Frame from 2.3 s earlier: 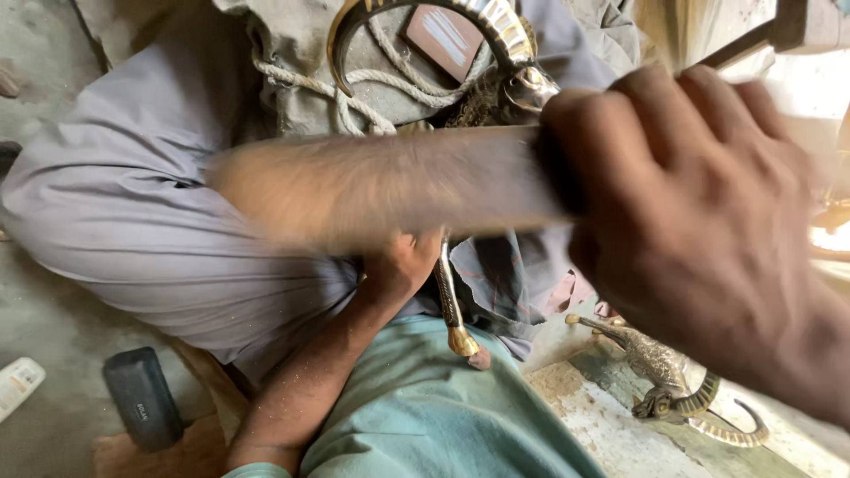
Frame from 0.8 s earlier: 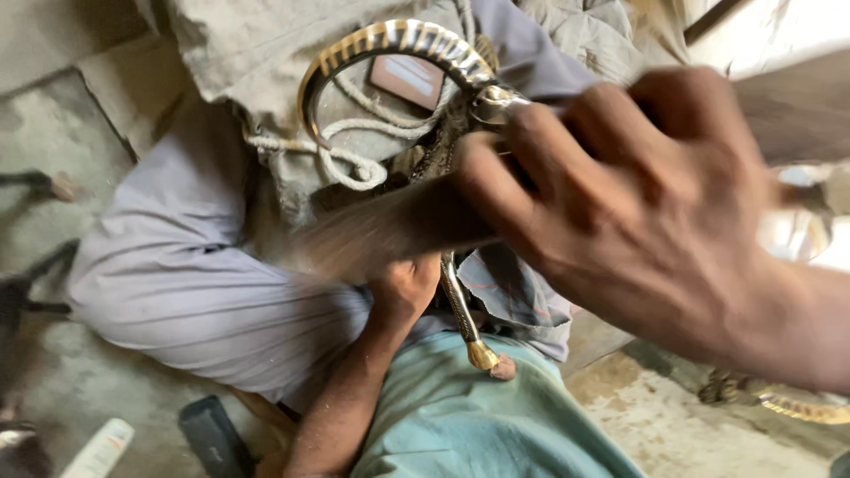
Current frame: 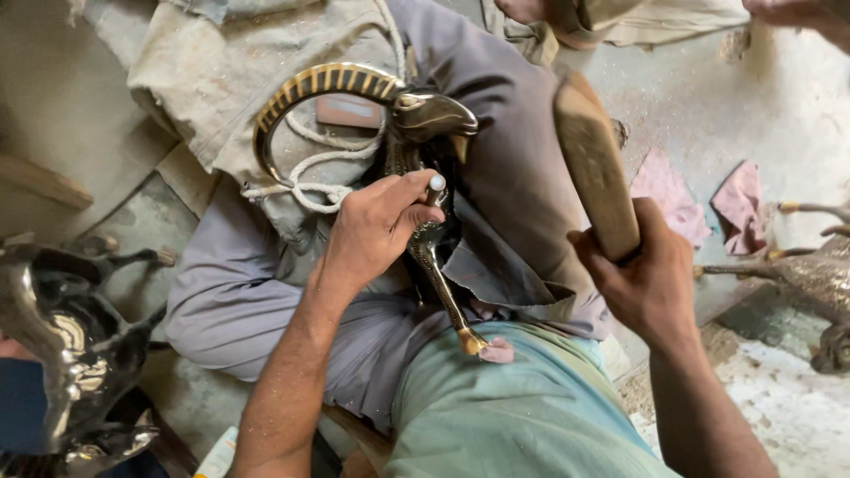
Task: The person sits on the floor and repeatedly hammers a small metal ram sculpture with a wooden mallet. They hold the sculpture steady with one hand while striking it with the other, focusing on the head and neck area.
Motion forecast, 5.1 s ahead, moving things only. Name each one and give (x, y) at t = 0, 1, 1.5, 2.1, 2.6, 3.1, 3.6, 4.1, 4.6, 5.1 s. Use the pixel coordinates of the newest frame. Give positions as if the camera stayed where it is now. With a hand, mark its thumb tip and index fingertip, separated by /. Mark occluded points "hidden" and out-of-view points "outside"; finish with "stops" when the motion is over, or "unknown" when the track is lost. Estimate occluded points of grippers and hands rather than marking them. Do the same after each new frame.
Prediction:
wooden mallet stick: (604, 199) (572, 233) (619, 203) (609, 173) (605, 170) (614, 172) (608, 185) (614, 213) (631, 197) (612, 198)
small metal chisel: (436, 190) (435, 203) (432, 205) hidden hidden hidden hidden (363, 196) (440, 185) (456, 188)
left hand: (438, 208)/(437, 171) (437, 211)/(436, 188) (450, 212)/(434, 197) (446, 221)/(434, 199) (448, 223)/(437, 205) (449, 224)/(438, 205) (441, 227)/(437, 204) (392, 201)/(373, 180) (443, 207)/(445, 168) (432, 203)/(463, 172)
right hand: (577, 237)/(613, 224) (582, 264)/(602, 227) (607, 214)/(627, 172) (597, 170)/(589, 137) (599, 169)/(588, 140) (607, 174)/(601, 143) (600, 185)/(595, 151) (604, 236)/(623, 191) (614, 227)/(646, 170) (606, 216)/(624, 169)

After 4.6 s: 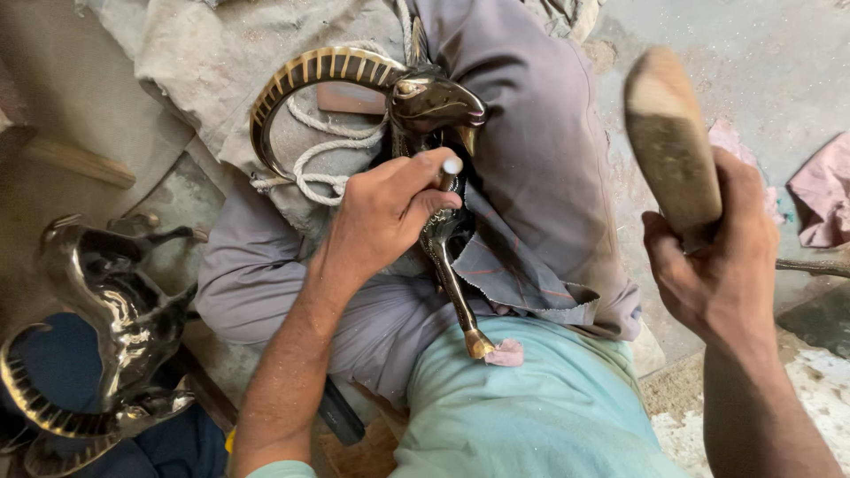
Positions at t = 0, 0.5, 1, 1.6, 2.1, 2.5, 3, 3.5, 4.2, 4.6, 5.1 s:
wooden mallet stick: (684, 186) (658, 190) (640, 208) (641, 210) (662, 171) (658, 149) (607, 158) (621, 154) (622, 170) (718, 149) (630, 177)
small metal chisel: (448, 174) (467, 177) (461, 183) (472, 185) (432, 176) (449, 176) (452, 177) (450, 179) (450, 187) stops
left hand: (453, 198)/(452, 156) (441, 193)/(473, 160) (445, 196)/(467, 164) (441, 199)/(474, 169) (435, 198)/(437, 152) (442, 201)/(447, 162) (446, 204)/(450, 159) (446, 205)/(449, 164) (440, 208)/(450, 168) (438, 207)/(447, 169) (430, 207)/(447, 175)
right hand: (659, 221)/(708, 153) (649, 208)/(675, 155) (634, 229)/(645, 170) (650, 234)/(651, 176) (686, 178)/(690, 136) (629, 190)/(654, 122) (618, 189)/(642, 133) (622, 163)/(628, 115) (613, 174)/(627, 139) (625, 201)/(643, 156) (622, 203)/(652, 146)

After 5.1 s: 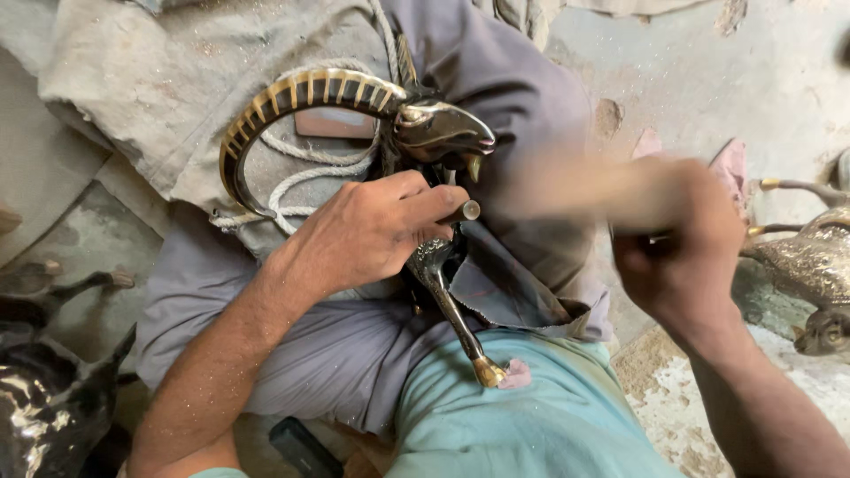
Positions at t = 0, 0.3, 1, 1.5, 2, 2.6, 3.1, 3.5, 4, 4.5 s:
wooden mallet stick: (631, 193) (630, 210) (663, 195) (616, 219) (566, 149) (606, 83) (493, 109) (630, 89) (636, 131) (547, 226)
small metal chisel: (460, 212) (458, 216) (441, 215) (418, 210) (382, 205) (398, 209) (398, 204) (412, 205) hidden hidden
left hand: (440, 229)/(462, 197) (448, 234)/(460, 203) (436, 231)/(447, 194) (430, 230)/(420, 199) (409, 220)/(383, 197) (419, 217)/(384, 194) (425, 217)/(391, 196) (435, 215)/(400, 192) (422, 221)/(409, 215) (423, 227)/(403, 212)
right hand: (622, 216)/(652, 166) (634, 215)/(650, 178) (665, 200)/(684, 166) (629, 227)/(614, 182) (627, 152)/(590, 101) (579, 97)/(514, 70) (551, 108)/(526, 89) (621, 99)/(565, 68) (603, 134)/(559, 119) (479, 193)/(427, 200)

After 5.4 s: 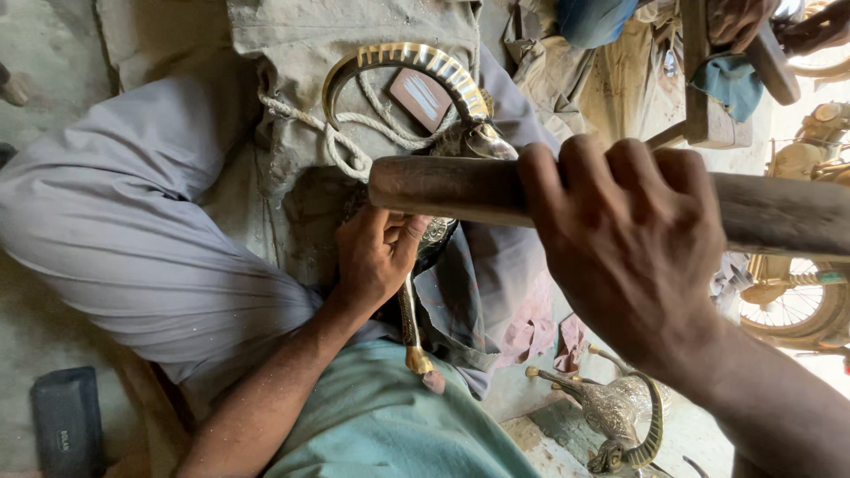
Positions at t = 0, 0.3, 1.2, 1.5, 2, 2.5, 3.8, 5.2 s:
wooden mallet stick: (618, 202) (522, 194) (537, 194) (571, 223) (561, 248) (588, 223) (573, 201) (592, 177)
small metal chisel: hidden hidden hidden hidden (483, 195) (441, 177) (452, 188) hidden
left hand: (420, 219)/(408, 204) (420, 221)/(410, 213) (427, 219)/(409, 218) (450, 206)/(447, 175) (462, 197)/(490, 182) (449, 204)/(453, 164) (453, 215)/(463, 174) (417, 208)/(403, 195)
right hand: (549, 186)/(544, 161) (544, 188)/(543, 166) (540, 180)/(536, 151) (588, 246)/(630, 213) (575, 283)/(598, 263) (544, 267)/(577, 250) (572, 246)/(608, 212) (484, 165)/(492, 120)

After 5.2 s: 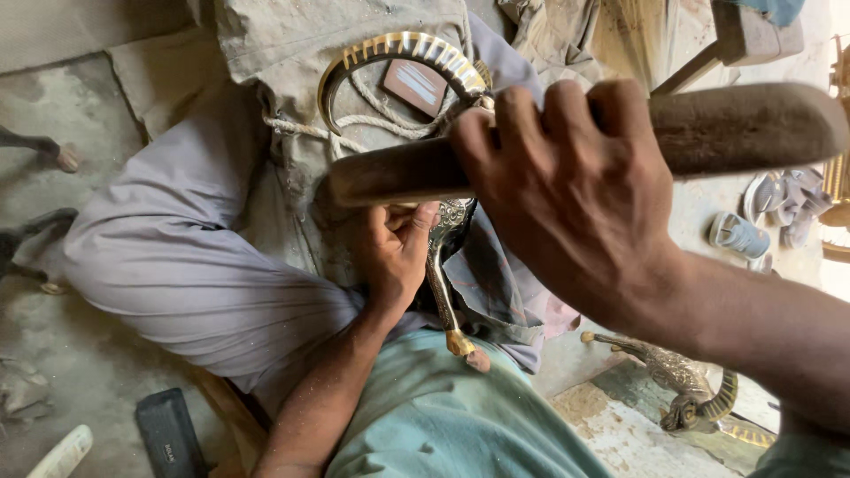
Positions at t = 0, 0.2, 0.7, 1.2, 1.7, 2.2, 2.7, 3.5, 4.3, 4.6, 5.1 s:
wooden mallet stick: (578, 146) (563, 152) (549, 194) (596, 175) (625, 161) (618, 168) (567, 150) (569, 130) (539, 198) (531, 159) (514, 181)
small metal chisel: hidden hidden hidden (417, 191) (448, 186) (448, 190) (448, 188) (446, 192) (430, 193) (425, 194) (424, 208)
left hand: (430, 205)/(415, 195) (431, 219)/(417, 210) (429, 228)/(414, 207) (438, 200)/(419, 186) (458, 207)/(451, 172) (460, 208)/(452, 179) (460, 208)/(453, 180) (462, 211)/(451, 183) (427, 203)/(414, 197) (445, 208)/(431, 186) (450, 213)/(437, 197)
right hand: (472, 155)/(466, 113) (472, 172)/(470, 128) (489, 194)/(496, 170) (638, 193)/(634, 137) (669, 173)/(662, 130) (624, 173)/(625, 140) (595, 175)/(596, 142) (572, 190)/(579, 156) (564, 218)/(595, 173) (555, 201)/(590, 159) (542, 200)/(575, 175)

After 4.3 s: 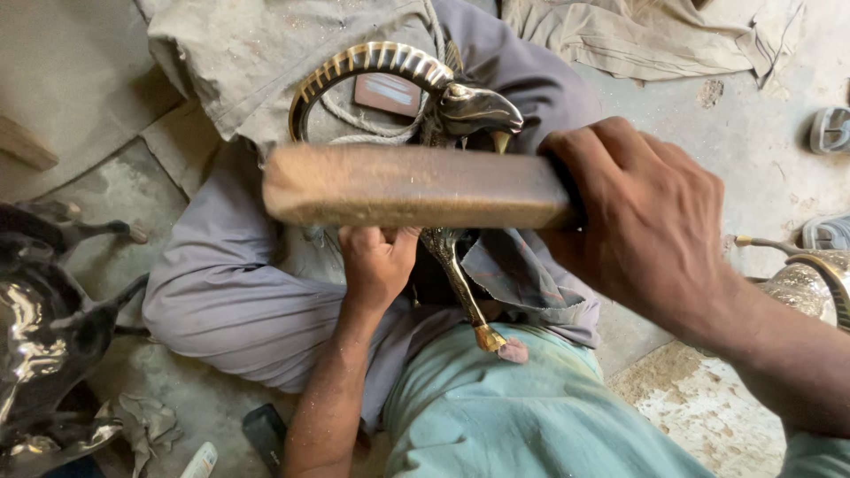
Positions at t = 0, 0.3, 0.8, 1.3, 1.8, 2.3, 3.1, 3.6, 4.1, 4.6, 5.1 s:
wooden mallet stick: (505, 190) (483, 153) (484, 174) (505, 180) (517, 179) (534, 152) (521, 168) (497, 161) (564, 141) (606, 201) (606, 223)
small metal chisel: (415, 203) (411, 204) (413, 218) (406, 208) (400, 198) (393, 187) hidden hidden (434, 182) (403, 169) (498, 206)
left hand: (422, 209)/(411, 206) (434, 213)/(415, 195) (439, 217)/(424, 204) (441, 217)/(425, 206) (438, 218)/(426, 206) (416, 197)/(399, 183) (444, 204)/(439, 183) (438, 202)/(435, 186) (444, 192)/(436, 169) (434, 185)/(412, 162) (495, 217)/(502, 191)
right hand: (539, 203)/(555, 149) (522, 189)/(545, 136) (520, 186)/(546, 152) (527, 178)/(547, 155) (533, 175)/(551, 157) (542, 202)/(573, 160) (551, 168)/(566, 142) (545, 178)/(561, 155) (573, 203)/(603, 158) (585, 241)/(616, 212) (604, 242)/(621, 215)

